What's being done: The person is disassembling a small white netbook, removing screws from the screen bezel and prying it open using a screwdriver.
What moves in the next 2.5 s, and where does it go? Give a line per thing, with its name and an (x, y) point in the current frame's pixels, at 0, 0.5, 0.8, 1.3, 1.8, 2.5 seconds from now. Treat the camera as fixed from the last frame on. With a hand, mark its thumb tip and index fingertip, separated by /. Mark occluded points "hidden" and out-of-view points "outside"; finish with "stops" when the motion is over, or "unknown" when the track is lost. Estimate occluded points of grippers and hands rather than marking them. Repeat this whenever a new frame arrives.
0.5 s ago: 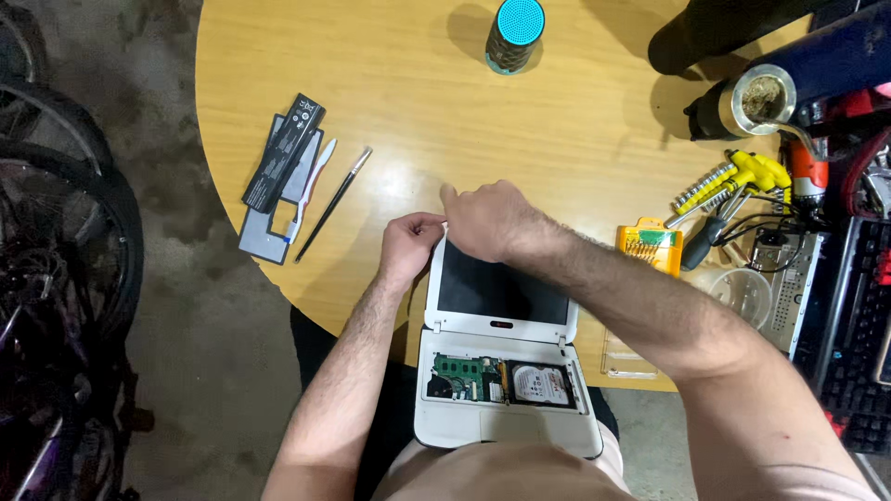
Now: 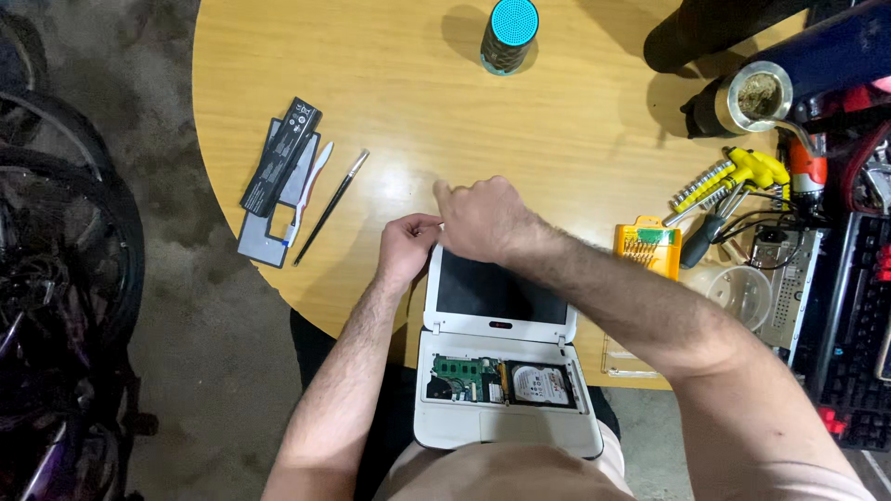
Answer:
left hand: (436, 232)/(443, 222) (439, 229)/(442, 215) (463, 234)/(450, 228) (450, 224)/(448, 226) stops
right hand: (441, 224)/(454, 208) (450, 206)/(456, 210) (434, 214)/(461, 223) (452, 210)/(456, 211) (447, 220)/(456, 211) (460, 226)/(461, 220)

